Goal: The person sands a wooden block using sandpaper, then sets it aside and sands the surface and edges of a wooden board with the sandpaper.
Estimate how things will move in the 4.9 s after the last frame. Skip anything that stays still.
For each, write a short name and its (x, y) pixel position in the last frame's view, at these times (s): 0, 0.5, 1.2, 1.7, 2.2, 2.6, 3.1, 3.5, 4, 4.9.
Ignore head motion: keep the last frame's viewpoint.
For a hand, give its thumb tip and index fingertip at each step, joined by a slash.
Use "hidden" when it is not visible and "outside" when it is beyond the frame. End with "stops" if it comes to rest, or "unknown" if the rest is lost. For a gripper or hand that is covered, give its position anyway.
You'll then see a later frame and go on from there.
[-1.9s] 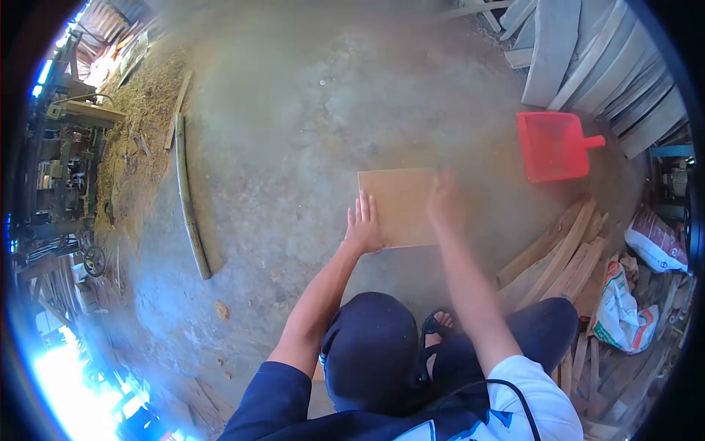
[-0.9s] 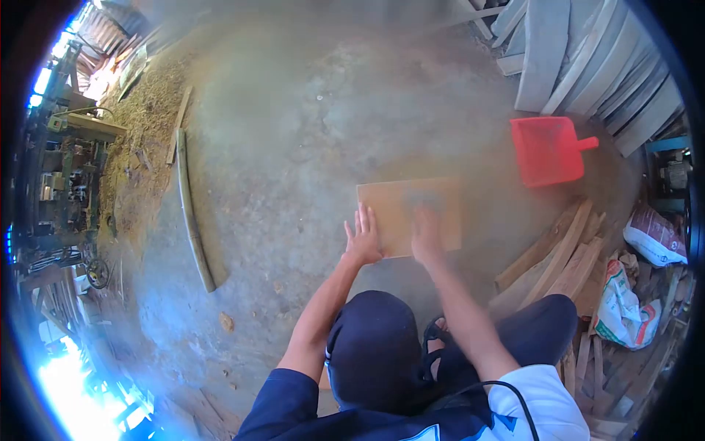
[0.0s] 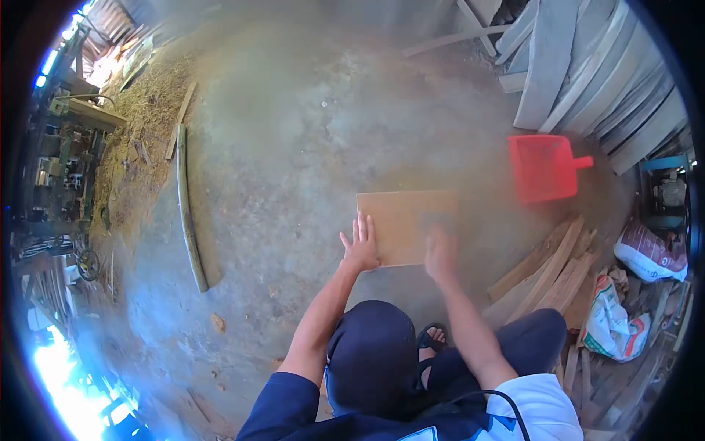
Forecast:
gray-green sandpaper: (437, 223) (444, 225) (431, 251) (444, 235) (445, 206) (452, 228) (442, 232) (454, 216) (441, 201) (441, 210)
rectangular wooden board: (408, 228) (407, 229) (408, 227) (407, 227) (410, 220) (411, 214) (413, 211) (412, 213) (412, 212) (416, 208)
left hand: (381, 264)/(367, 217) (386, 260)/(367, 216) (388, 264)/(369, 217) (387, 264)/(369, 216) (386, 252)/(372, 203) (387, 248)/(371, 200) (394, 259)/(391, 210) (402, 253)/(390, 208) (402, 249)/(390, 208) unknown
right hand: (427, 232)/(432, 221) (434, 238)/(439, 226) (425, 262)/(427, 249) (435, 248)/(438, 238) (430, 221)/(435, 210) (437, 241)/(443, 230) (425, 245)/(434, 235) (438, 228)/(445, 218) (426, 215)/(432, 206) (427, 223)/(432, 213)

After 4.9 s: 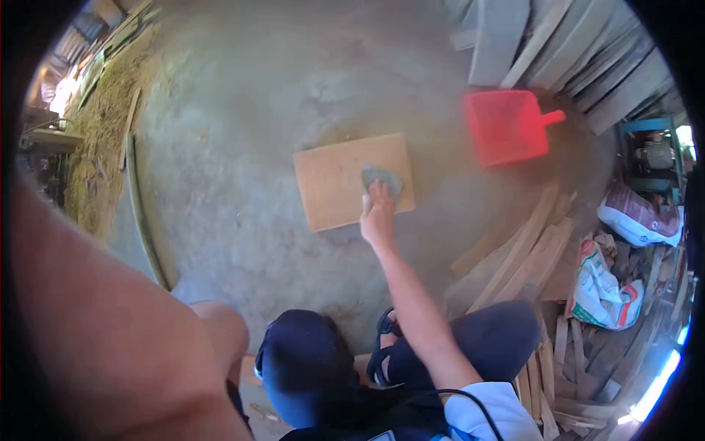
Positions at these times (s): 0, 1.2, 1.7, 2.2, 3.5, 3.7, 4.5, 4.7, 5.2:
gray-green sandpaper: (381, 181) (379, 181) (382, 184) (383, 192) (378, 186) (394, 193) (399, 179) (353, 176) (358, 198)
right hand: (365, 197)/(373, 186) (367, 193)/(371, 185) (369, 202)/(375, 190) (372, 209)/(379, 195) (367, 203)/(374, 193) (376, 207)/(383, 197) (381, 195)/(388, 183) (356, 199)/(356, 183) (360, 214)/(362, 198)

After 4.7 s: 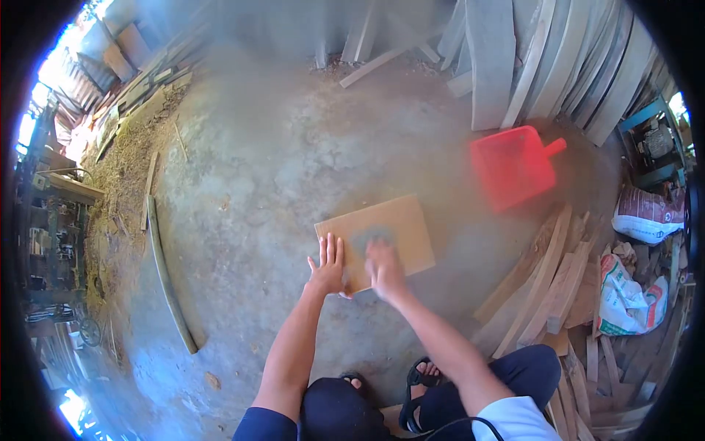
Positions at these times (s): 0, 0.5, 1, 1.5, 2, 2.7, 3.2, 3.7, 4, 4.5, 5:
gray-green sandpaper: (373, 241) (380, 262) (396, 260) (403, 240) (368, 270) (362, 242) (347, 253) (341, 272) (330, 228) (338, 216) (349, 265)
rectangular wooden board: (374, 246) (375, 246) (375, 245) (375, 246) (375, 245) (377, 245) (375, 246) (374, 246) (376, 245) (387, 229) (387, 227)
right hand: (378, 263)/(377, 249) (383, 277)/(383, 262) (396, 276)/(395, 262) (402, 256)/(400, 243) (369, 285)/(370, 262) (402, 225)/(404, 211) unknown

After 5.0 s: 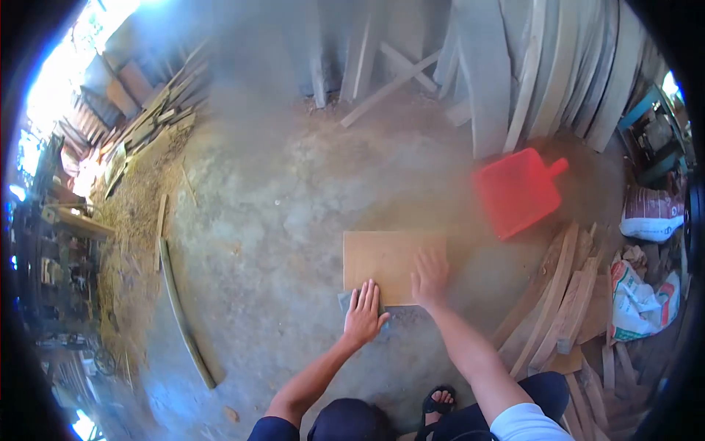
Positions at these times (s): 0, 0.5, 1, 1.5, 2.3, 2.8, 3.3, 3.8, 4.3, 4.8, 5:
gray-green sandpaper: (360, 306) (381, 291) (376, 246) (369, 239) (359, 291) (362, 271) (350, 243) (350, 242) (349, 255) (379, 264) (390, 245)
left hand: (389, 309)/(375, 282) (407, 292)/(397, 263) (403, 250)/(388, 225) (394, 241)/(377, 219) (389, 287)/(374, 261) (391, 275)/(374, 251) (381, 247)/(364, 223) (383, 248)/(367, 223) (381, 264)/(368, 236) (407, 277)/(397, 248) (418, 261)/(408, 232)
right hand: (414, 275)/(418, 256) (438, 261)/(447, 249) stops

